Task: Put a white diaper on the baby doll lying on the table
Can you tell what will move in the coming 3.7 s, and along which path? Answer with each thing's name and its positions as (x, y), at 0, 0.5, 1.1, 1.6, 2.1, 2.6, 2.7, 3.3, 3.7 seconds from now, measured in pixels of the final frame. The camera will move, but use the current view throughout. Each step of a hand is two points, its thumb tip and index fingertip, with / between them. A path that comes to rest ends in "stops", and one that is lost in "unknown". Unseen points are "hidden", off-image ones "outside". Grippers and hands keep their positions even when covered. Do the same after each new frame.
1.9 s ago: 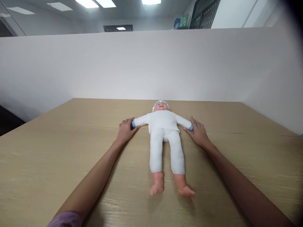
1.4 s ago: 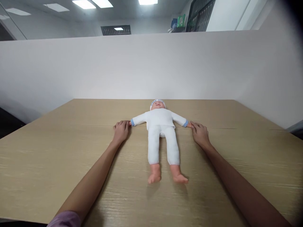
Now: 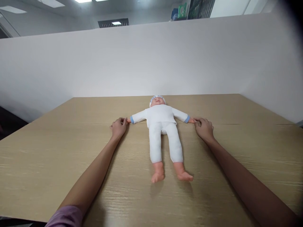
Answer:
white diaper: hidden outside outside outside outside outside outside (172, 208) (175, 218)
left hand: (126, 119)/(126, 121) (120, 123)/(123, 124) outside outside unknown
right hand: (195, 121)/(194, 120) (199, 125)/(201, 120) outside outside unknown

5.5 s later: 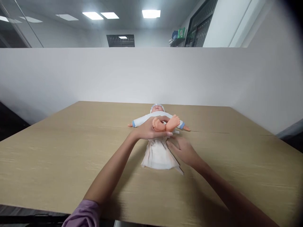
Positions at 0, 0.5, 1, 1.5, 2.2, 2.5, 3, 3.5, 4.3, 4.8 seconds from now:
baby doll in white clothes: (159, 122) (160, 127) (159, 127) (161, 140) stops
white diaper: (160, 150) (160, 151) (160, 151) (160, 151) (160, 151) (161, 151) (160, 131) (160, 140) (161, 147) (160, 147)
left hand: (173, 136)/(173, 128) (151, 162)/(156, 149) (143, 165)/(154, 152) (140, 161)/(154, 154) (152, 166)/(156, 152) (151, 160)/(154, 155) (156, 120)/(155, 122) (156, 125)/(151, 133) (178, 141)/(173, 135) (176, 144)/(172, 135)
right hand: (168, 142)/(167, 136) (179, 153)/(170, 149) (178, 155)/(171, 154) (178, 157)/(170, 154) (176, 162)/(169, 152) (174, 160)/(166, 153) (168, 122)/(167, 125) (168, 129)/(167, 131) (180, 145)/(183, 146) (180, 147)/(186, 149)

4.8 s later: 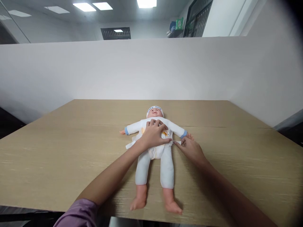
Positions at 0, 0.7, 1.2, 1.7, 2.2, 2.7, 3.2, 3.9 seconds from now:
left hand: (171, 140)/(167, 130) (169, 139)/(166, 130) (166, 138)/(165, 125) (138, 136)/(139, 136) (142, 134)/(143, 133) (138, 134)/(136, 135) (134, 138)/(127, 144) (143, 130)/(146, 132)
right hand: (176, 142)/(182, 144) (163, 131)/(166, 135) (168, 148)/(164, 133) (159, 140)/(154, 134) (147, 133)/(146, 131) (144, 135)/(146, 130) (144, 137)/(147, 131) (148, 130)/(146, 128)

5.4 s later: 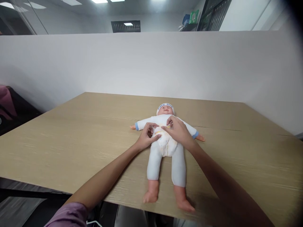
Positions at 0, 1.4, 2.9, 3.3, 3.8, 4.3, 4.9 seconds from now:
left hand: (161, 135)/(158, 127) (162, 150)/(160, 151) (162, 146)/(160, 146) (163, 148)/(158, 149) (162, 146)/(160, 146) (161, 143)/(156, 146) (148, 130)/(144, 122)
right hand: (165, 126)/(168, 125) (172, 157)/(168, 151) (172, 150)/(173, 151) (173, 149)/(174, 149) (172, 148)/(176, 152) (174, 147)/(176, 149) (186, 135)/(188, 132)

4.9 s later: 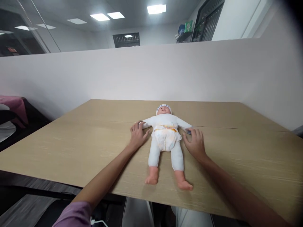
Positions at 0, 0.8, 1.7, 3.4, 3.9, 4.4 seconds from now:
baby doll in white clothes: (165, 131) (185, 157) outside outside outside outside
white diaper: (166, 137) (193, 173) outside hidden hidden outside
left hand: (149, 130)/(145, 123) (157, 151)/(148, 150) outside outside outside outside
right hand: (184, 133)/(185, 130) (195, 141)/(192, 134) outside unknown

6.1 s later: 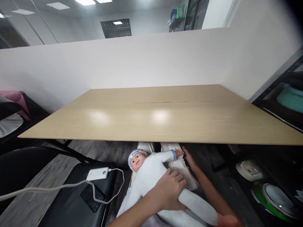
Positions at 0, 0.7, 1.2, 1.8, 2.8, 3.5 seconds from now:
baby doll in white clothes: (163, 186) (164, 186) (165, 186) (159, 185) (169, 144) (166, 120)
left hand: (188, 211)/(185, 190) (188, 209)/(183, 189) (188, 209)/(184, 189) (177, 223)/(177, 200) (149, 133)/(147, 125) (145, 115)/(143, 111)

